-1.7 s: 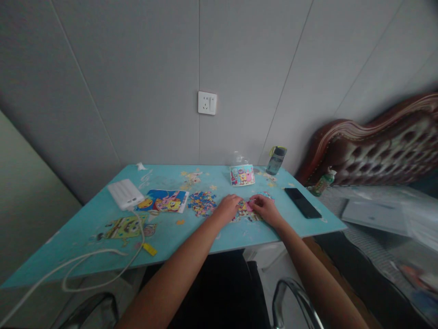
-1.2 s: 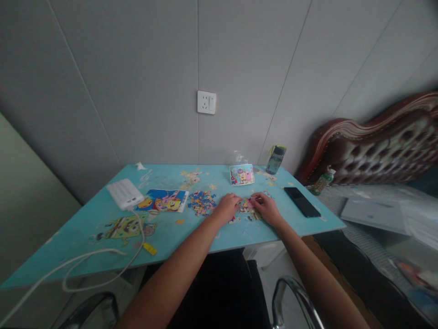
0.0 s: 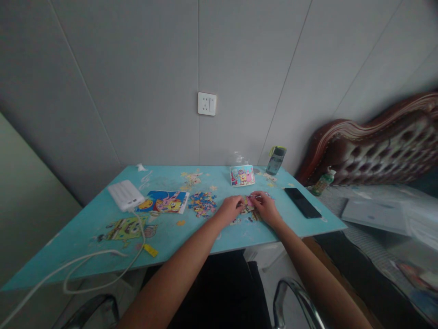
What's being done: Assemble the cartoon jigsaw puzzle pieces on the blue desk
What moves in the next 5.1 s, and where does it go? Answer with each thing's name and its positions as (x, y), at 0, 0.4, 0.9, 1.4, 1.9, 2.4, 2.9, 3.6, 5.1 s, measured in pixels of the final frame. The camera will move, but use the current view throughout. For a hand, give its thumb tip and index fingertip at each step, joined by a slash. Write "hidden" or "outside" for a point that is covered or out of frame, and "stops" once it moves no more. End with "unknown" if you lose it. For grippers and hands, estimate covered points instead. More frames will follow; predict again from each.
left hand: (244, 207)/(245, 206) (241, 198)/(239, 197) (244, 202)/(245, 197) (245, 203)/(245, 202) (247, 201)/(246, 200) (245, 199)/(245, 197) (243, 198)/(245, 198) (245, 202)/(245, 203) (244, 203)/(245, 201)

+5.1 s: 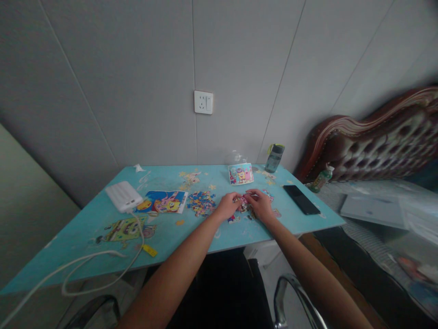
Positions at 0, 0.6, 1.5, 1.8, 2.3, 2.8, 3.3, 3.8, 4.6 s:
right hand: (246, 196)/(246, 193) (246, 196)/(246, 193) (256, 190)/(255, 192) (264, 187)/(262, 190) (266, 189)/(264, 190) (267, 190)/(263, 190) (266, 191)/(263, 191) (262, 194)/(262, 198) (260, 193)/(262, 198)

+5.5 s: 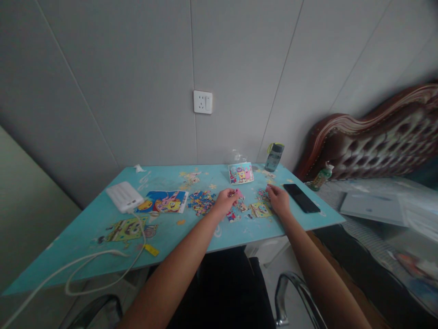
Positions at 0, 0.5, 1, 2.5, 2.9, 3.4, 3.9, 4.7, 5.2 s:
right hand: (268, 188)/(267, 186) (262, 190)/(261, 187) (241, 194)/(236, 194) (267, 190)/(263, 188) (263, 194)/(259, 190) (247, 203)/(247, 207) (262, 201)/(261, 202) (263, 210)/(264, 210) (256, 210)/(252, 206)

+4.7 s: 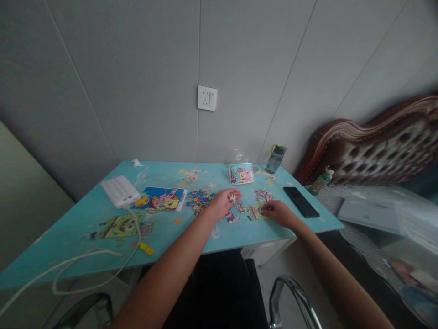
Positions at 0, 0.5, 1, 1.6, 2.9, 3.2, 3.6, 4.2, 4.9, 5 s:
left hand: (235, 192)/(237, 190) (236, 192)/(238, 191) (236, 190)/(241, 191) (237, 188)/(239, 188) (234, 218)/(236, 220) (232, 219)/(235, 215) (232, 221)/(233, 215) (233, 222)/(234, 218) stops
right hand: (263, 212)/(263, 212) (255, 212)/(252, 208) (239, 204)/(237, 199) (235, 203)/(236, 198) (258, 198)/(258, 194) (261, 195)/(261, 191) (250, 204)/(249, 201) (244, 213)/(245, 211) (242, 209)/(241, 208) (241, 207)/(240, 207)

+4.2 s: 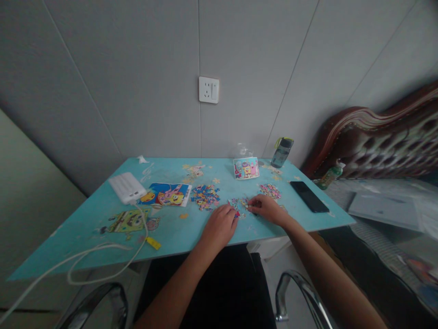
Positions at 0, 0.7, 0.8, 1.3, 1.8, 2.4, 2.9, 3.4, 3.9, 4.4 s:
left hand: (238, 218)/(239, 214) (238, 218)/(240, 215) (238, 218)/(240, 215) (237, 214)/(237, 214) (230, 209)/(232, 211) (230, 211)/(233, 212) (231, 211)/(234, 212) (231, 211)/(233, 210) (230, 211)/(230, 204) (233, 212)/(232, 201)
right hand: (249, 209)/(250, 206) (247, 204)/(246, 203) (246, 203)/(245, 203) (239, 211)/(238, 210) (248, 197)/(245, 196) (246, 200)/(246, 199) (243, 204)/(244, 203) (241, 201)/(240, 201) (238, 202)/(237, 200) (245, 195)/(245, 197)

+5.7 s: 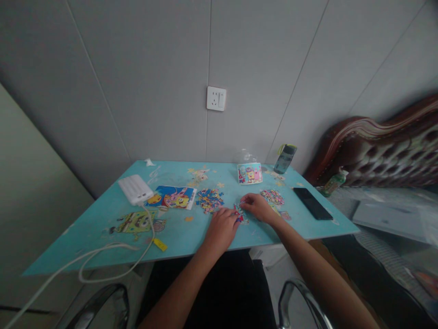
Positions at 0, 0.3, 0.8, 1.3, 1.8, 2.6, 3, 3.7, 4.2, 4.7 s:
small jigsaw piece: hidden hidden hidden (241, 204) (241, 204) (244, 203) (271, 192) hidden hidden hidden
left hand: (240, 222)/(242, 217) (240, 222)/(242, 218) (240, 222)/(242, 219) (240, 221)/(241, 215) (234, 212)/(236, 214) (237, 214)/(238, 216) (235, 216)/(238, 218) outside/(331, 328) unknown
right hand: (242, 205)/(241, 203) (241, 207)/(238, 205) (243, 207)/(241, 207) (243, 202)/(243, 206) (241, 204)/(241, 209) (246, 203)/(245, 206) (273, 191)/(272, 195) (245, 182)/(244, 182) stops

